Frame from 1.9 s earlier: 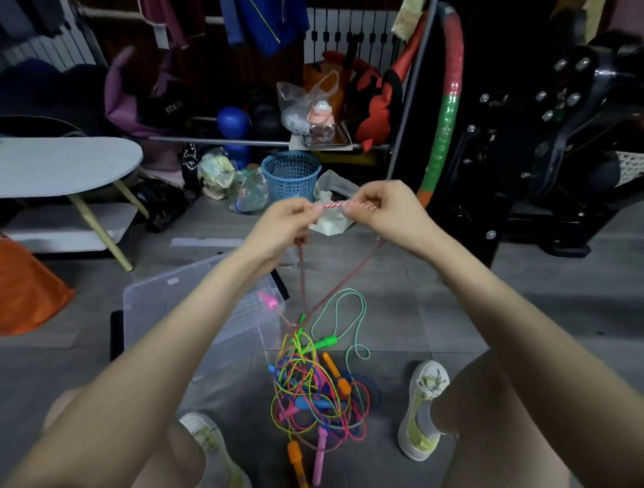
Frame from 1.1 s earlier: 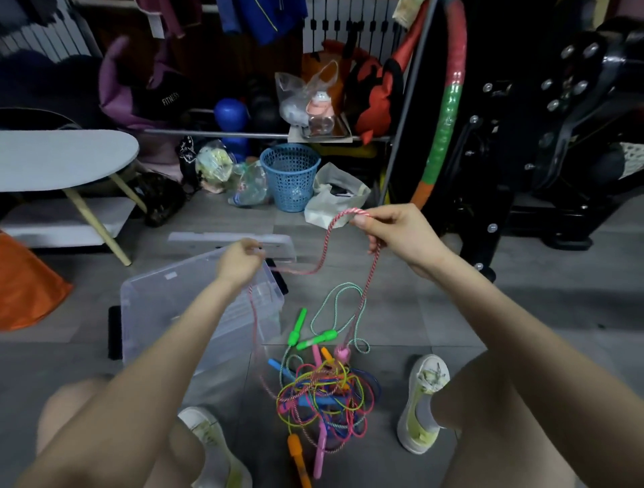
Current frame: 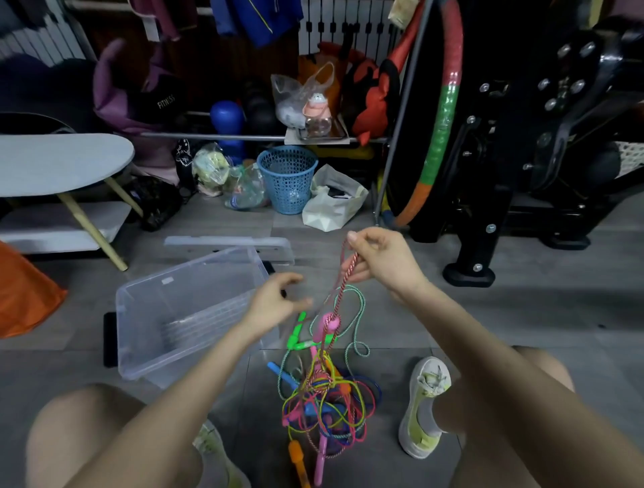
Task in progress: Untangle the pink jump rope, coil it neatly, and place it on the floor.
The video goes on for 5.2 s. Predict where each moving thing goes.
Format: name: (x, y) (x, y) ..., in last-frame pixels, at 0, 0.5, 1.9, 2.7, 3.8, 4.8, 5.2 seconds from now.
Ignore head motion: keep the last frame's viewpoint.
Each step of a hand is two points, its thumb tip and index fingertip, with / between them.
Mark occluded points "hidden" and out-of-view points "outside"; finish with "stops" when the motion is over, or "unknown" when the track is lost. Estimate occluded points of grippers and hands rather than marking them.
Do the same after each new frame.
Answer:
pink-handled red-and-white striped jump rope: (342, 285) (360, 274) (300, 205) (248, 167) (281, 250) (266, 241) (243, 250)
left hand: (311, 301)/(303, 279) (353, 321)/(347, 303) (292, 187)/(301, 198) (221, 208)/(231, 199) (284, 246)/(298, 241) (241, 209)/(269, 201) (237, 223)/(246, 222)
right hand: (347, 233)/(347, 249) (378, 183)/(372, 202) (341, 218)/(349, 235) (345, 39)/(347, 46) (290, 215)/(300, 227) (361, 304)/(362, 308) (310, 221)/(311, 228)

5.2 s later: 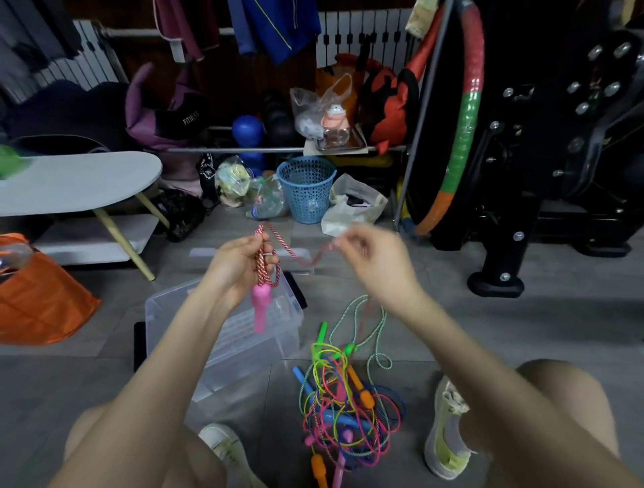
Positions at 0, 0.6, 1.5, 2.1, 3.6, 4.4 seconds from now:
pink-handled red-and-white striped jump rope: (267, 267) (259, 279) (304, 296) (270, 257) (269, 305) (313, 297)
left hand: (261, 239)/(269, 238) (250, 244)/(262, 246) (298, 275)/(307, 281) (253, 222)/(268, 221) (270, 280)/(280, 283) (305, 281)/(317, 283)
right hand: (333, 238)/(333, 245) (354, 347)/(350, 333) (313, 252)/(310, 256) (372, 325)/(374, 337) (285, 285)/(282, 287) (331, 219)/(328, 228)

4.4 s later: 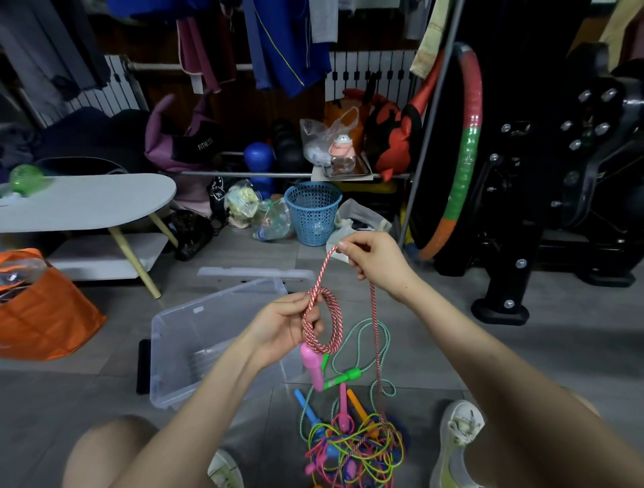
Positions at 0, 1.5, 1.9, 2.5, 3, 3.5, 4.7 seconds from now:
pink-handled red-and-white striped jump rope: (321, 317) (255, 301) (259, 324) (308, 331) (309, 340) (269, 307) (275, 302)
left hand: (313, 301)/(325, 303) (246, 278)/(250, 276) (264, 302)/(268, 303) (305, 328)/(319, 324) (305, 314)/(317, 319) (273, 279)/(276, 286) (275, 277)/(276, 278)
right hand: (339, 243)/(336, 251) (352, 387)/(364, 370) (314, 335)/(318, 334) (306, 288)/(303, 301) (322, 298)/(320, 302) (366, 332)/(372, 353) (346, 329)/(343, 323)

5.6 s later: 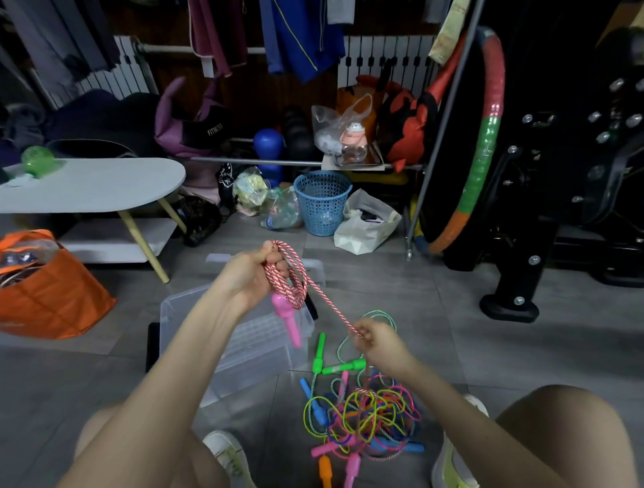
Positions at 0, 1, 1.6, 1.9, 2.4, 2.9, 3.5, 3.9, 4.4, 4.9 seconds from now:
pink-handled red-and-white striped jump rope: (289, 282) (300, 293) (330, 301) (333, 274) (297, 276) (331, 307) (309, 308) (309, 311) (310, 304) (329, 299)
tangled bunch of colorful jump ropes: (364, 415) (352, 398) (364, 391) (361, 392) (370, 385) (377, 394) (364, 385) (367, 385) (364, 400) (395, 405)
left hand: (274, 244)/(275, 247) (309, 271)/(314, 274) (339, 277)/(346, 278) (340, 247)/(338, 250) (295, 265)/(290, 275) (345, 292)/(339, 289) (309, 280)/(308, 292) (304, 281)/(304, 293) (307, 271)/(308, 282) (329, 266)/(329, 274)
right hand: (355, 337)/(349, 339) (317, 292)/(314, 297) (343, 275)/(348, 272) (348, 344)/(349, 322) (358, 307)/(356, 308) (364, 302)/(370, 319) (383, 290)/(377, 297) (384, 293)/(395, 319) (366, 302)/(379, 314) (401, 255)/(406, 266)

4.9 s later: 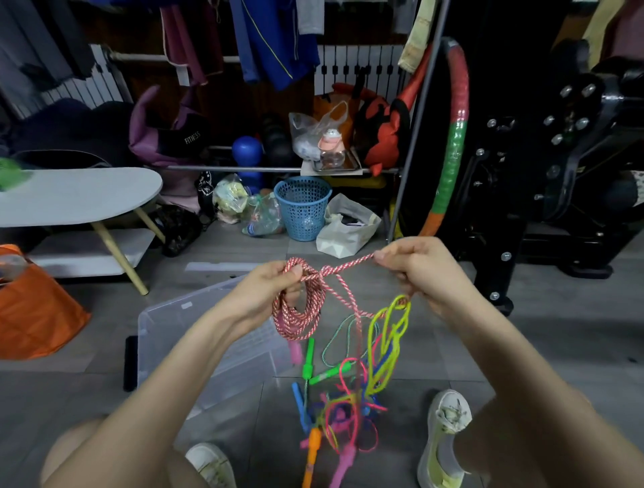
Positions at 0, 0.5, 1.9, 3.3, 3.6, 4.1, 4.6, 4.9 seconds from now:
pink-handled red-and-white striped jump rope: (304, 300) (314, 306) (295, 302) (293, 314) (301, 305) (279, 301) (263, 302) (269, 278)
tangled bunch of colorful jump ropes: (357, 392) (367, 392) (331, 407) (323, 413) (321, 405) (313, 398) (318, 402) (325, 395)
left hand: (304, 268)/(304, 276) (324, 275)/(326, 279) (315, 290)/(308, 294) (297, 310)/(288, 312) (306, 303)/(299, 304) (280, 297)/(271, 297) (270, 275)/(258, 281) (283, 251)/(275, 254)
right hand: (372, 254)/(376, 264) (365, 273)/(363, 279) (350, 271)/(354, 279) (393, 209)/(396, 229) (382, 178)/(378, 198) (389, 244)/(400, 248) (380, 303)/(390, 295) (347, 355)/(366, 345)

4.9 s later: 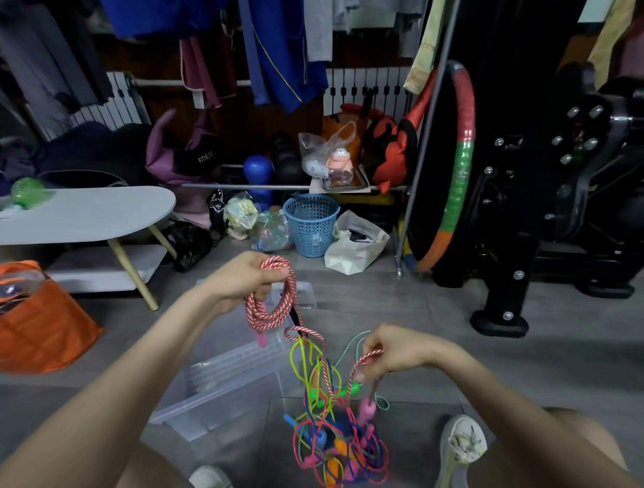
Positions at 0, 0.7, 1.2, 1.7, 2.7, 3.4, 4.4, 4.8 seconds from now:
pink-handled red-and-white striped jump rope: (276, 300) (293, 281) (309, 276) (277, 275) (332, 307) (320, 320) (279, 315) (271, 318)
tangled bunch of colorful jump ropes: (330, 423) (337, 420) (333, 419) (352, 389) (350, 391) (341, 398) (313, 395) (310, 397)
left hand: (290, 272)/(282, 276) (304, 253)/(302, 261) (322, 240)/(317, 251) (276, 244)/(276, 251) (357, 304)/(342, 307) (342, 301)/(331, 310) (284, 300)/(275, 310) (279, 296)/(270, 309)
right hand: (353, 380)/(372, 369) (336, 328)/(339, 335) (331, 325)/(340, 319) (360, 255)/(360, 274) (367, 248)/(360, 265) (350, 317)/(354, 306) (418, 268)/(407, 259) (413, 346)/(425, 339)

